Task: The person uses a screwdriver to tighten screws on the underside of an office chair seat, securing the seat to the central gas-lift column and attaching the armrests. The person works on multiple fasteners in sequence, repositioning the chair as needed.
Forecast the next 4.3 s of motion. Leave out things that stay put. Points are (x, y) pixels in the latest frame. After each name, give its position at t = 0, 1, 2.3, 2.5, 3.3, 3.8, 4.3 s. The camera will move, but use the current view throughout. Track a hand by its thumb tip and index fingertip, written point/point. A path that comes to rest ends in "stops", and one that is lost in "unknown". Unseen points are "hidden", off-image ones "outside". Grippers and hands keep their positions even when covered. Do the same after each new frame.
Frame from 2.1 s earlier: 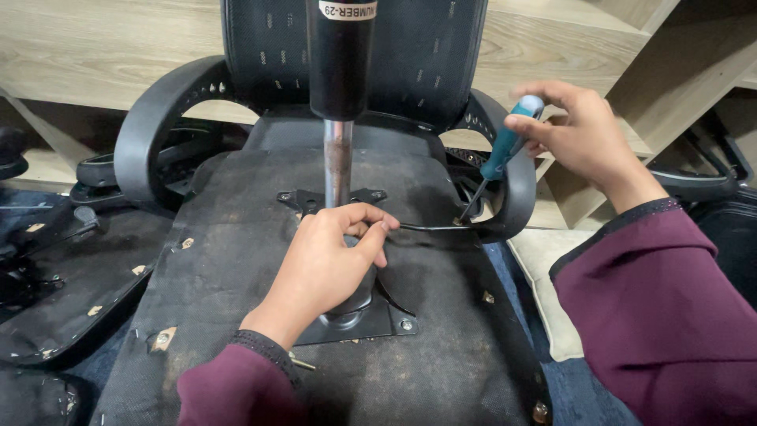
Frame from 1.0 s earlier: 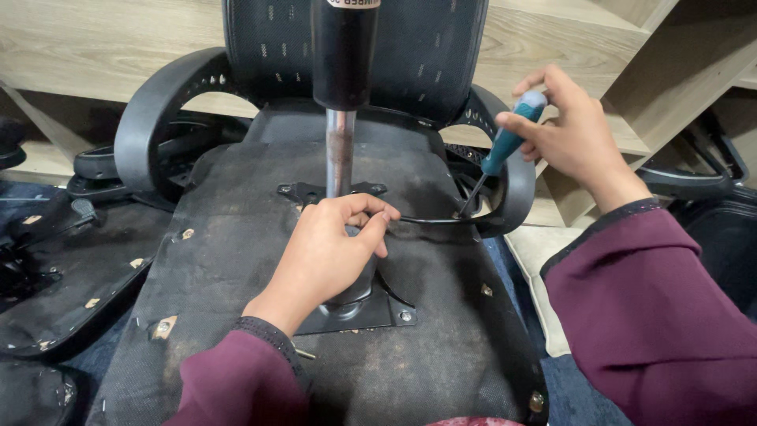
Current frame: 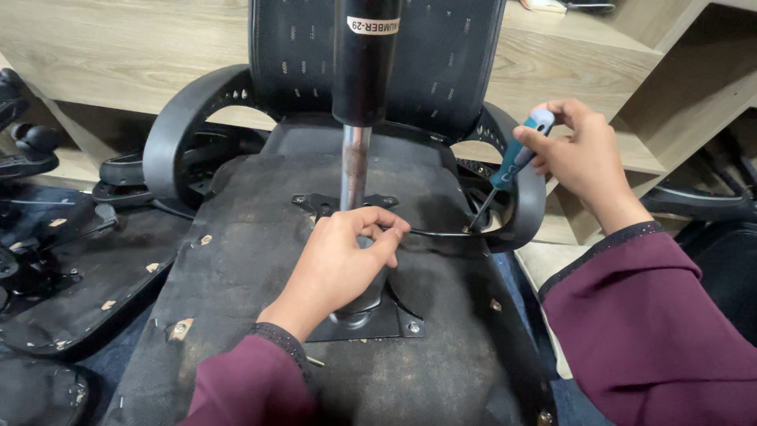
left hand: (396, 232)/(403, 229) (394, 265)/(383, 251) stops
right hand: (517, 129)/(531, 116) (529, 140)/(550, 128) (518, 139)/(551, 130) (523, 139)/(532, 129) (516, 141)/(531, 128) (517, 140)/(526, 117) (515, 136)/(526, 120)

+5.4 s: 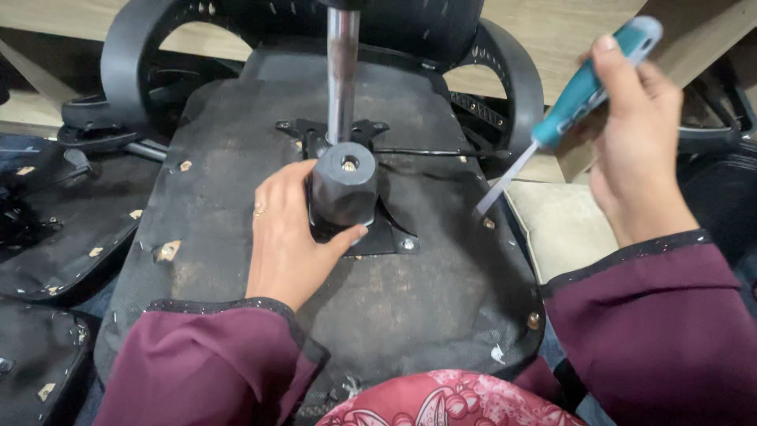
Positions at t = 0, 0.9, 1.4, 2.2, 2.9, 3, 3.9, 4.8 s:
teal-handled screwdriver: (563, 116) (469, 255) (496, 253) (549, 239) (475, 263) (466, 272) (427, 248) (164, 30)
metal screw: hidden (302, 286) (308, 293) (306, 284) (377, 342) (369, 335) (181, 178) (156, 157)
metal washer: hidden (289, 274) (293, 279) (332, 302) (370, 323) (358, 320) hidden hidden
left hand: (355, 233)/(312, 167) (299, 282)/(291, 261) (303, 284)/(298, 275) (296, 266)/(311, 243) (380, 308)/(380, 294) (363, 304)/(367, 293) (177, 182)/(177, 165) (161, 160)/(159, 146)
right hand: (606, 44)/(588, 68) (428, 222)/(424, 206) (481, 196)/(475, 197) (526, 201)/(505, 200) (483, 199)/(453, 216) (466, 206)/(434, 225) (406, 194)/(395, 213) outside

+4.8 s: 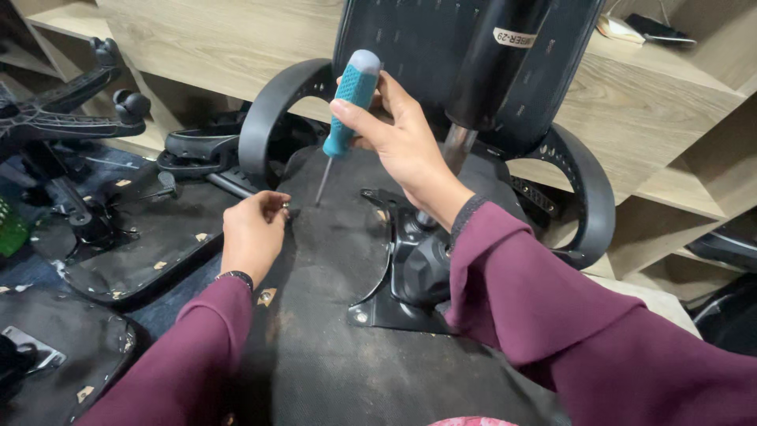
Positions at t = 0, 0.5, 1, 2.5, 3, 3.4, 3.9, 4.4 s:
teal-handled screwdriver: (342, 128) (317, 129) (313, 135) (292, 125) (296, 124) (305, 128) stops
right hand: (340, 105)/(340, 84) (319, 112)/(326, 76) (312, 115)/(320, 76) (293, 77)/(283, 28) (297, 78)/(296, 42) (301, 86)/(306, 49) stops

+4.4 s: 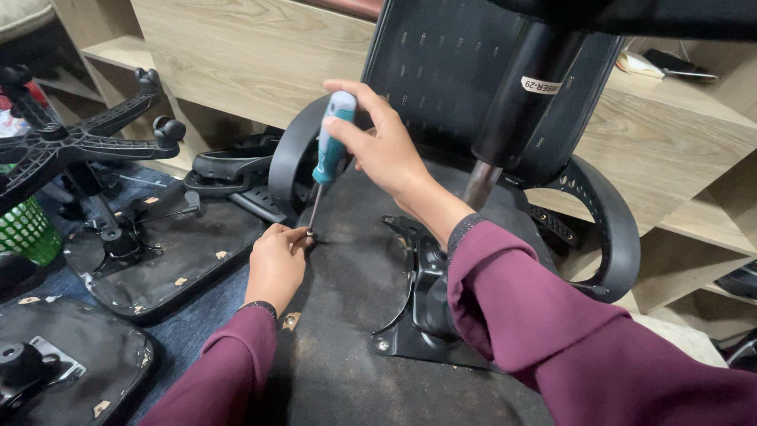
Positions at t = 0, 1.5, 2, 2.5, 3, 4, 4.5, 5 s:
left hand: (306, 239)/(304, 230) (307, 238)/(305, 230) (307, 239)/(306, 231) (306, 240)/(305, 231) (308, 240)/(307, 230) (309, 240)/(302, 220) (304, 238)/(292, 225) (374, 314)/(373, 310)
right hand: (330, 126)/(328, 91) (325, 129)/(326, 89) (333, 133)/(333, 82) (334, 135)/(335, 100) (319, 138)/(325, 109) (321, 142)/(327, 108) (325, 144)/(323, 117) (338, 141)/(339, 116)

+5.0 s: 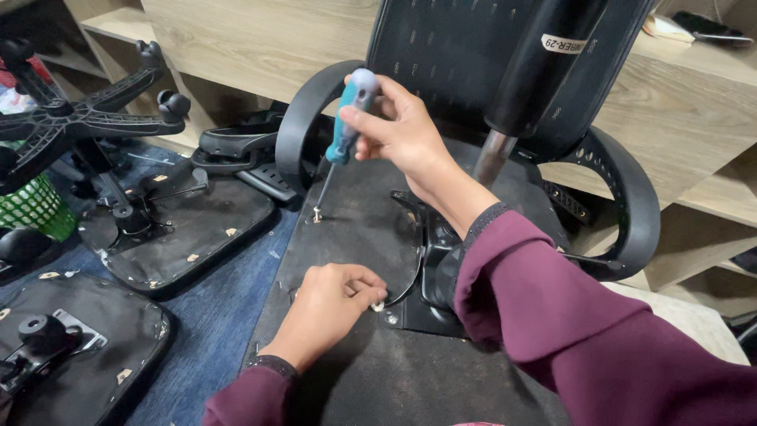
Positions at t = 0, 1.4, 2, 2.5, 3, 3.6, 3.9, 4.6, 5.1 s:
left hand: (380, 292)/(379, 287) (324, 220)/(316, 201) (329, 225)/(319, 191) (324, 223)/(316, 189) (324, 225)/(320, 192) (313, 224)/(306, 180) (312, 230)/(313, 185) (308, 228)/(310, 186) (306, 228)/(304, 189)
right hand: (344, 111)/(345, 84) (343, 102)/(348, 59) (334, 105)/(335, 72) (332, 121)/(335, 73) (332, 114)/(341, 86) (341, 115)/(340, 84) (337, 122)/(337, 94) (341, 121)/(347, 91) (341, 117)/(341, 86)

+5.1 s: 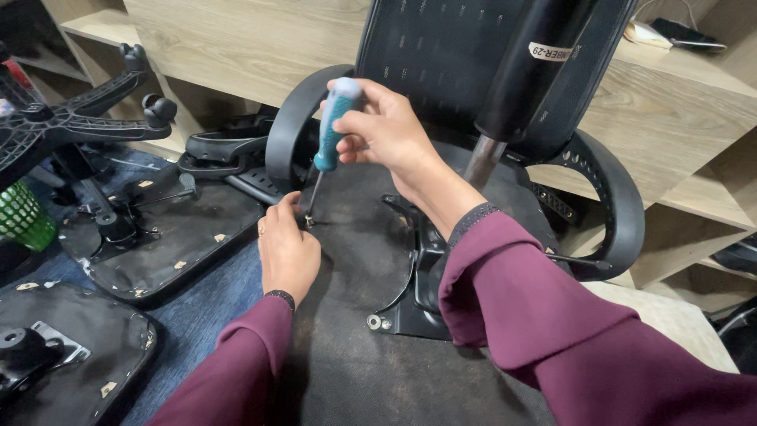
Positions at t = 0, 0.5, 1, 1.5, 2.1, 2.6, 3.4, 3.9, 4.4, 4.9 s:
left hand: (296, 233)/(294, 194) (295, 240)/(298, 204) (294, 233)/(296, 195) (294, 237)/(299, 197) (293, 236)/(298, 198) (295, 236)/(297, 196) (323, 144)/(284, 106) (329, 152)/(279, 99) (343, 160)/(294, 89) (343, 171)/(304, 97)
right hand: (330, 121)/(329, 90) (321, 119)/(329, 93) (321, 122)/(321, 86) (321, 118)/(327, 89) (323, 121)/(319, 81) (317, 123)/(337, 82) (326, 110)/(318, 71) (315, 120)/(318, 87) (303, 134)/(306, 102) (317, 114)/(351, 106)

